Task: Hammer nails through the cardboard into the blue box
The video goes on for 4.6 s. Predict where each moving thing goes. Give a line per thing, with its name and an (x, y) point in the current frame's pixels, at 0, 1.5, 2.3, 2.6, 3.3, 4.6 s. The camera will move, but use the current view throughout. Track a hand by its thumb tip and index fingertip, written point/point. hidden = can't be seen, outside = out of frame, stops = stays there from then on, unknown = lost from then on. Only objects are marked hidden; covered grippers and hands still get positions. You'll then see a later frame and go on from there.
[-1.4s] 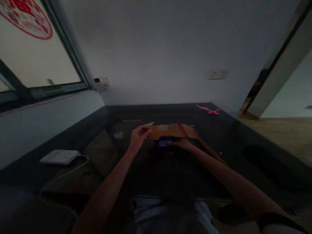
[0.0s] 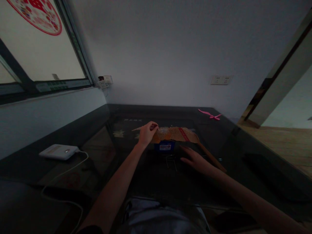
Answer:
hammer with wooden handle: (208, 153) (210, 130) (181, 115) (176, 119) (180, 120) (175, 120)
right hand: (182, 159)/(179, 147) (214, 146)/(214, 142) (193, 127)/(196, 133) (188, 131)/(190, 134) (184, 134)/(183, 131) (186, 134)/(189, 137)

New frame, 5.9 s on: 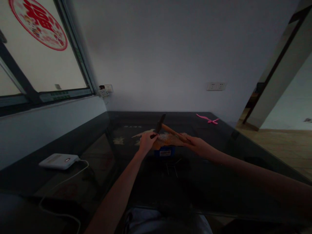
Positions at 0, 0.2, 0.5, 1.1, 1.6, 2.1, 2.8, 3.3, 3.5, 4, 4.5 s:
hammer with wooden handle: (174, 133) (178, 127) (184, 132) (187, 134) (186, 135) (175, 129) (176, 131) (200, 135) (200, 137) (196, 138) (195, 138)
left hand: (157, 135)/(158, 135) (157, 135)/(158, 135) (157, 134)/(158, 134) (158, 134)/(158, 134) (157, 134)/(158, 134) (157, 134)/(158, 134) (157, 135)/(158, 134) (169, 147)/(171, 145) (171, 167)/(165, 168) (163, 165)/(161, 166) (160, 165)/(159, 166)
right hand: (182, 143)/(179, 140) (184, 142)/(185, 143) (184, 141)/(186, 146) (187, 143)/(190, 148) (185, 144)/(187, 148) (181, 141)/(182, 142) (182, 143)/(180, 142) (197, 142)/(201, 147) (196, 142)/(200, 148) (194, 144)/(196, 149) (193, 144)/(196, 150)

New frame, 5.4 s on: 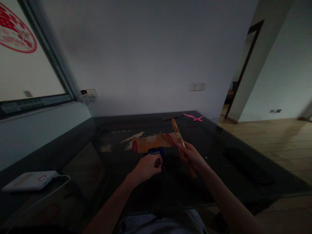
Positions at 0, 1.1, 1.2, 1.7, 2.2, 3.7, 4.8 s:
hammer with wooden handle: (179, 138) (179, 138) (179, 138) (178, 138) (178, 139) (166, 128) (163, 131)
thin metal nail: (160, 164) (153, 152) (151, 147) (147, 139) stops
left hand: (159, 169)/(161, 166) (154, 153)/(154, 153) (151, 149)/(151, 148) (146, 137)/(145, 137) (147, 139)/(147, 138) stops
right hand: (177, 144)/(181, 148) (177, 144)/(181, 148) (177, 144)/(180, 148) (176, 145)/(180, 148) (177, 145)/(180, 148) (172, 139)/(174, 142) (173, 141)/(173, 143)

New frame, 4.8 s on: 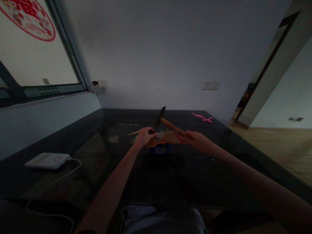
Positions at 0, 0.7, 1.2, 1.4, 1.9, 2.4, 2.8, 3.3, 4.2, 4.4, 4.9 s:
hammer with wooden handle: (173, 127) (193, 136) (191, 138) (190, 137) (191, 138) (188, 137) (180, 125) (175, 128) (183, 127) (192, 136) (196, 142)
thin metal nail: (171, 169) (171, 169) (166, 152) (164, 145) (159, 131) (158, 133) (159, 133) (158, 135) hidden hidden hidden
left hand: (156, 134)/(156, 133) (173, 157)/(175, 156) (166, 166)/(166, 167) (166, 167)/(167, 167) (158, 128)/(159, 128) (158, 132)/(158, 131) (159, 133)/(159, 132) (158, 134)/(159, 133) (159, 133)/(159, 126) (157, 132)/(159, 126) (169, 169)/(169, 167)
right hand: (183, 139)/(182, 141) (191, 144)/(192, 149) (189, 145)/(192, 150) (189, 146)/(191, 151) (189, 145)/(191, 150) (187, 147)/(189, 151) (185, 137)/(187, 140) (184, 136)/(188, 139) (188, 139)/(190, 143) (192, 146)/(192, 149) (196, 149)/(194, 152)

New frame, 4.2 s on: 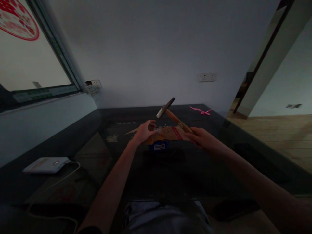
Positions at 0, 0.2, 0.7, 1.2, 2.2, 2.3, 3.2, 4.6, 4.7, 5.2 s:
hammer with wooden handle: (179, 122) (188, 131) (193, 136) (191, 137) (190, 136) (189, 136) (175, 124) (191, 131) (195, 135) (199, 140)
thin metal nail: hidden hidden hidden (171, 153) (159, 128) (158, 128) (159, 130) hidden hidden hidden
left hand: (156, 130)/(156, 122) (153, 129)/(154, 123) (168, 165)/(168, 163) (168, 156)/(173, 151) (159, 127)/(159, 126) (158, 127)/(159, 126) (159, 130)/(159, 129) (159, 128)/(158, 120) (158, 127)/(159, 120) (174, 152)/(176, 151)
right hand: (184, 134)/(187, 137) (189, 140)/(189, 143) (193, 143)/(192, 146) (191, 144)/(190, 147) (190, 144)/(190, 148) (189, 144)/(190, 147) (185, 132)/(189, 134) (194, 144)/(194, 146) (197, 147)/(195, 148) (199, 148)/(197, 151)

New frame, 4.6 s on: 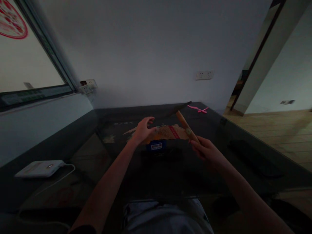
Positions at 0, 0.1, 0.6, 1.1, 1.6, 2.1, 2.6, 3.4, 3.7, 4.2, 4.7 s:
hammer with wooden handle: (188, 129) (192, 133) (195, 138) (195, 139) (193, 140) (193, 139) (193, 139) (188, 137) (182, 124) (175, 120) (174, 121)
left hand: (155, 128)/(155, 120) (154, 126)/(155, 120) (172, 151)/(174, 150) (175, 154)/(178, 154) (158, 124)/(158, 123) (158, 126)/(158, 126) (158, 127)/(158, 127) stops
right hand: (190, 143)/(191, 145) (193, 145)/(192, 147) (195, 147)/(193, 149) (195, 147)/(193, 149) (193, 148)/(192, 150) (193, 147)/(192, 151) (193, 148)/(192, 151) (189, 145)/(190, 150) (185, 136)/(190, 139) (184, 130)/(189, 132) (186, 130)/(190, 133)

